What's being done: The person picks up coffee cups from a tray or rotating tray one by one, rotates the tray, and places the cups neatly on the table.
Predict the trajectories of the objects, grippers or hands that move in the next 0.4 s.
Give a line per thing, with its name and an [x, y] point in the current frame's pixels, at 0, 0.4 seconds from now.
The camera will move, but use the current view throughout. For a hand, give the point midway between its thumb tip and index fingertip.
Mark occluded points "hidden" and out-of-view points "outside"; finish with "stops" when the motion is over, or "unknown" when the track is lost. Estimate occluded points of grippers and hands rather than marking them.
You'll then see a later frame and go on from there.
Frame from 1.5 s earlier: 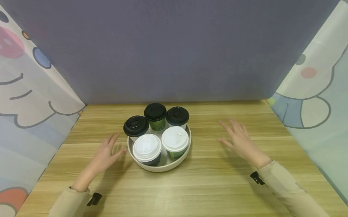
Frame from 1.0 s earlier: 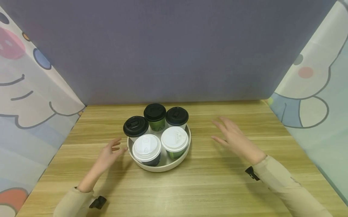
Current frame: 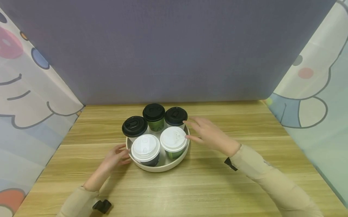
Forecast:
right hand: [185, 131] [174, 133]

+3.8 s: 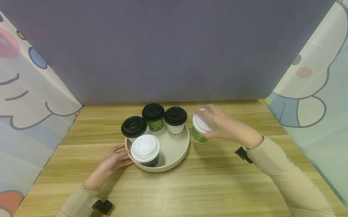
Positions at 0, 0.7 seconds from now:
green coffee cup with white lid: [202, 125] [216, 120]
right hand: [199, 126] [213, 116]

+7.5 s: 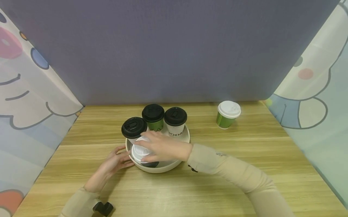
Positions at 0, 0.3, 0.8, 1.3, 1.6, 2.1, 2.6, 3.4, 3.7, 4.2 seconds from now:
black coffee cup with white lid: [146, 151] [145, 151] [145, 151] [145, 151] [145, 149] [151, 143] [161, 135] [182, 126] [189, 124] [199, 117]
right hand: [134, 154] [135, 158] [135, 159] [135, 158] [136, 156] [142, 149] [153, 138] [178, 125] [185, 122] [195, 113]

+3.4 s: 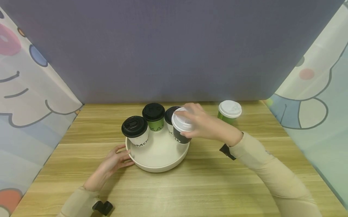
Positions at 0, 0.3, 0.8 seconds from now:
black coffee cup with white lid: [183, 125] [190, 123] [199, 116]
right hand: [179, 125] [186, 122] [196, 112]

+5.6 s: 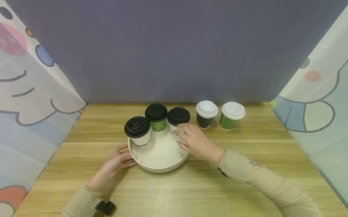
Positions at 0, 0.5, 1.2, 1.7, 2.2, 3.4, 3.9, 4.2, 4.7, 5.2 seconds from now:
left hand: [128, 150] [128, 150] [128, 151] [128, 151] [129, 151] [128, 154] [124, 147] [124, 140] [126, 139] [127, 144]
right hand: [175, 138] [163, 155] [157, 171] [159, 172] [160, 172] [171, 169] [169, 168] [159, 172] [157, 171] [163, 171]

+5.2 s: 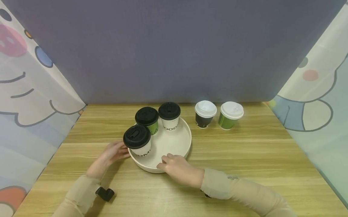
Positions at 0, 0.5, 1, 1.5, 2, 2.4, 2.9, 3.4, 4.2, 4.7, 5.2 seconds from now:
left hand: [125, 144] [124, 148] [125, 152] [127, 156] [129, 160] [127, 153] [127, 147] [127, 146] [128, 152] [131, 157] [133, 160]
right hand: [161, 171] [168, 170] [174, 167] [180, 165] [182, 161] [173, 167] [165, 172] [163, 172] [171, 169] [177, 165] [180, 162]

